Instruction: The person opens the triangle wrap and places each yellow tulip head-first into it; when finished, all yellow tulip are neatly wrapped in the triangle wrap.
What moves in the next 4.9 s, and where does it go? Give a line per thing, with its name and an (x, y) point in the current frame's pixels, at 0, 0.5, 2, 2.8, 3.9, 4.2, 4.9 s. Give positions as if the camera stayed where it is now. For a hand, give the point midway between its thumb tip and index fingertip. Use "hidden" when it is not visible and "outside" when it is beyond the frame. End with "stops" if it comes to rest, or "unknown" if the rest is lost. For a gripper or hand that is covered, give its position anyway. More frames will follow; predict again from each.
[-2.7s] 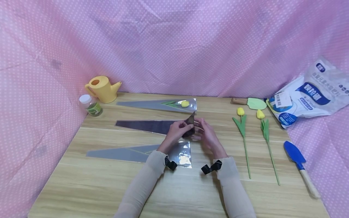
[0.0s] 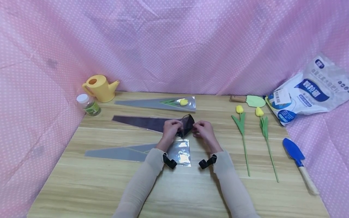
right hand: (192, 126) (193, 126) (241, 124) (247, 133) (246, 141) (245, 140) (243, 134)

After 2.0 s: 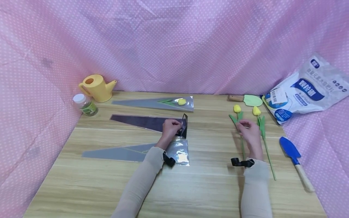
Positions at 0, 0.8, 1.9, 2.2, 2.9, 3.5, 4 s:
yellow tulip with green stem: (241, 136) (241, 136) (243, 136) (242, 136) (242, 130) (243, 128) (247, 127)
right hand: (239, 123) (245, 133) (244, 140) (243, 139) (240, 133) (240, 131) (240, 129)

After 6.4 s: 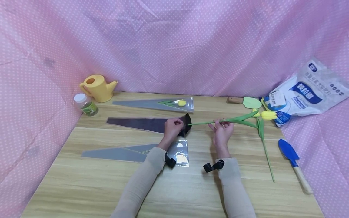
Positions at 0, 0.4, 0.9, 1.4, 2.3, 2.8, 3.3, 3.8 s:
yellow tulip with green stem: (231, 121) (223, 122) (216, 121) (212, 121) (203, 122) (199, 122) (196, 122) (193, 123)
left hand: (182, 124) (184, 122) (187, 121) (186, 122) (188, 122) stops
right hand: (219, 120) (212, 120) (209, 121) (212, 118) (202, 120) (203, 119) (203, 119) (199, 121)

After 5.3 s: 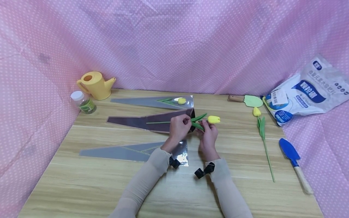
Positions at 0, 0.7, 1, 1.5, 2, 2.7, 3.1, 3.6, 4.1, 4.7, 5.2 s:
yellow tulip with green stem: (183, 122) (180, 122) (178, 122) (180, 123) (179, 122) (179, 123) (179, 124) (175, 125) (168, 125) (159, 125) (156, 126)
right hand: (203, 120) (200, 119) (198, 120) (201, 120) (202, 120) (205, 118) (211, 116) (207, 118) (202, 119) (199, 118) (195, 120)

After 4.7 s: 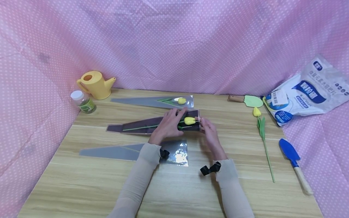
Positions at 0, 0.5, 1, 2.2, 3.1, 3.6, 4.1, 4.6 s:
dark purple triangular flower wrap: (153, 126) (151, 125) (148, 124) (150, 119) stops
yellow tulip with green stem: (159, 125) (156, 126) (153, 124) (153, 119) stops
left hand: (184, 120) (184, 121) (179, 121) (176, 123) (179, 120) (174, 121) (170, 139) (162, 153)
right hand: (199, 118) (195, 120) (195, 124) (190, 127) (193, 126) (194, 138) (189, 147) (187, 154)

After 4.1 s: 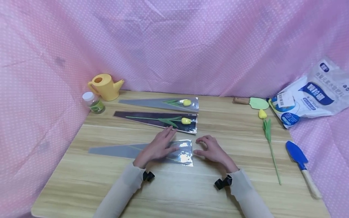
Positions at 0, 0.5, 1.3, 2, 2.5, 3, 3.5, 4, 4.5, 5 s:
gray triangular flower wrap: (141, 151) (141, 151) (140, 152) (143, 151) (147, 150) (151, 148) (150, 148) stops
left hand: (176, 139) (168, 152) (169, 162) (173, 162) (178, 159) (185, 150) (188, 142) (188, 142) (187, 143) (185, 146)
right hand: (194, 147) (192, 154) (190, 155) (190, 150) (193, 142) (199, 135) (197, 131) (194, 131) (191, 133) (191, 133)

